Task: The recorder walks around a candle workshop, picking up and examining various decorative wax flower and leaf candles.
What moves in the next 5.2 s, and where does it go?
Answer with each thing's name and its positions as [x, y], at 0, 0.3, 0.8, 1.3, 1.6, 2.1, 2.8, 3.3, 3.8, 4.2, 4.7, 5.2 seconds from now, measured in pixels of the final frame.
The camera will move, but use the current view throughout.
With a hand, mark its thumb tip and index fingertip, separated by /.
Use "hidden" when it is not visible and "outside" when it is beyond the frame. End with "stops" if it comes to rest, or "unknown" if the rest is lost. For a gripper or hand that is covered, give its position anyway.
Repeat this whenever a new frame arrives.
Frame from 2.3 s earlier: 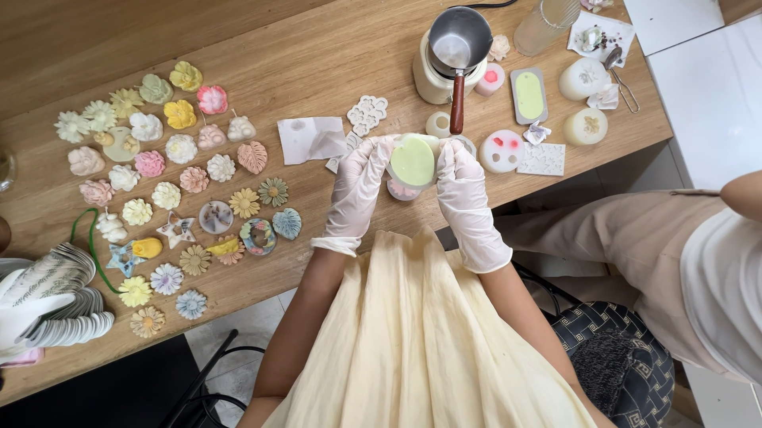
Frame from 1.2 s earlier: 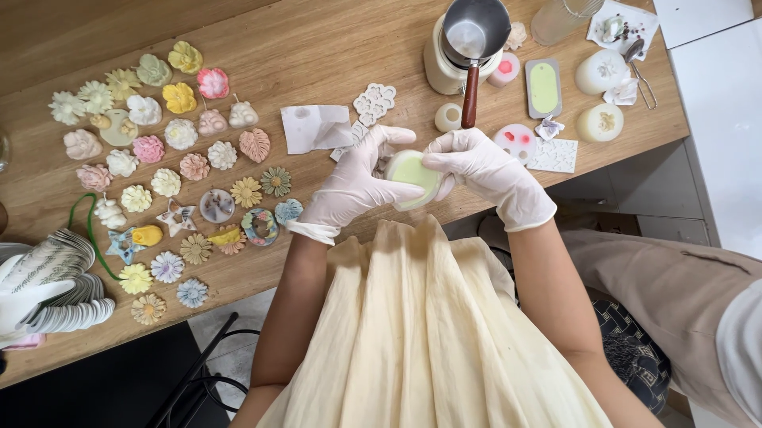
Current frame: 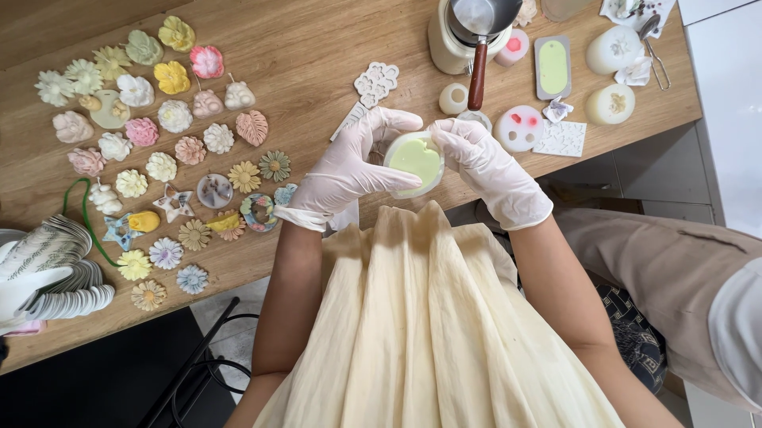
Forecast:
green monstera leaf candle: [414, 163] [414, 166] [410, 155] [406, 107] [413, 107] [426, 109] [445, 117] [457, 128] [441, 147] [441, 151] [435, 154] [422, 134]
translucent silicone leaf mold: [414, 165] [414, 168] [410, 153] [403, 106] [412, 105] [422, 110] [436, 118] [442, 124] [440, 121] [438, 125] [434, 127] [435, 106]
left hand: [417, 185]/[418, 124] [414, 187]/[417, 124] [413, 165]/[412, 112] [382, 107]/[379, 87] [380, 106]/[389, 89] [393, 111]/[388, 78] [406, 121]/[395, 81] [418, 123]/[412, 92] [410, 129]/[431, 113] [409, 126]/[430, 125] [405, 129]/[419, 127] [403, 117]/[419, 107]
right hand: [438, 136]/[425, 140] [439, 138]/[423, 141] [439, 133]/[428, 135] [425, 125]/[412, 123] [437, 125]/[417, 122] [443, 127]/[431, 118] [451, 128]/[444, 107] [470, 117]/[458, 100] [463, 128]/[450, 119] [456, 122]/[443, 121] [457, 135]/[448, 124] [452, 124]/[449, 111]

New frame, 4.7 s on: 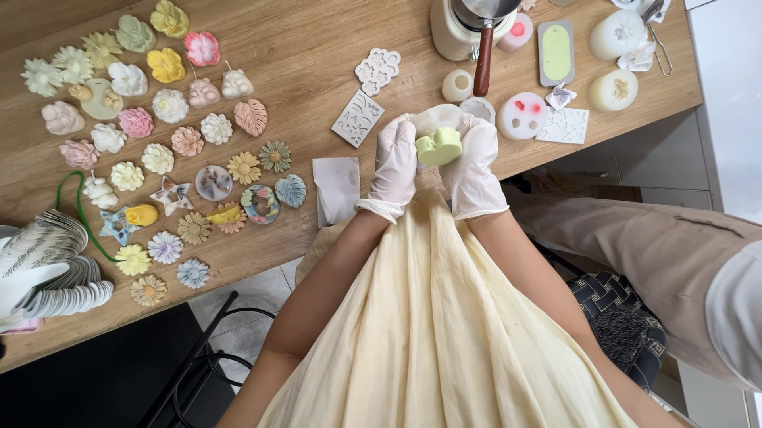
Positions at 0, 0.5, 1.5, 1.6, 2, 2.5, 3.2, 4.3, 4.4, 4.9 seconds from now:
green monstera leaf candle: [438, 146] [426, 126] [407, 152] [407, 159] [392, 150] [409, 147] [438, 129] [431, 128] [429, 130] [360, 110]
translucent silicone leaf mold: [438, 119] [441, 98] [478, 153] stops
left hand: [408, 121]/[422, 119] [406, 109]/[422, 99] [349, 86]/[426, 82] [344, 83]/[428, 88] [363, 68]/[393, 62] [376, 62]/[404, 54] [381, 117]/[432, 116] [423, 149]/[421, 96] [434, 166]/[418, 93] [391, 145]/[350, 75]
right hand: [461, 127]/[451, 116] [457, 116]/[454, 102] [490, 152]/[497, 149] [484, 154]/[494, 149] [484, 155]/[491, 144] [405, 194]/[423, 99] [408, 150]/[454, 102] [410, 156]/[449, 109] [407, 159]/[447, 110] [421, 168]/[440, 122]

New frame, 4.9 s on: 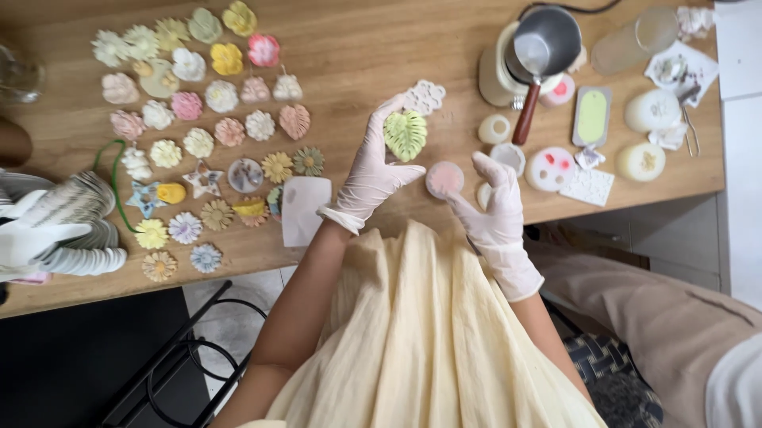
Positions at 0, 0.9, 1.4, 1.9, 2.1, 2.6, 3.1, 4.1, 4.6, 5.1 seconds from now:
green monstera leaf candle: [405, 133] [338, 57] [333, 33] [329, 37] [337, 46] [385, 136] [495, 214] outside outside outside
left hand: [427, 171]/[403, 100] [352, 81]/[336, 32] [347, 60]/[329, 10] [345, 58]/[322, 19] [357, 64]/[331, 26] [402, 160]/[388, 111] [490, 249]/[520, 191] outside outside outside
right hand: [449, 197]/[477, 158] [441, 204]/[465, 172] [445, 200]/[470, 169] [451, 198]/[473, 170] [456, 198]/[472, 174] [477, 199]/[475, 190] [568, 271]/[547, 247] outside outside outside

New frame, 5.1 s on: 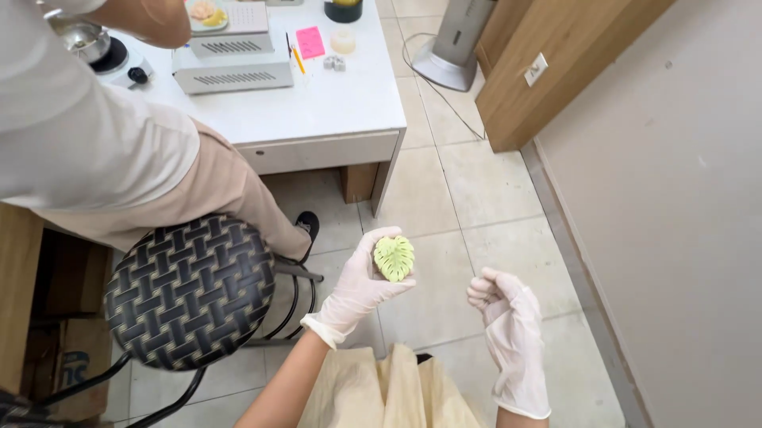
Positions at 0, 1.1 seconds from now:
green monstera leaf candle: [393, 257] outside
left hand: [410, 280]/[399, 232] outside
right hand: [503, 273]/[486, 269] outside

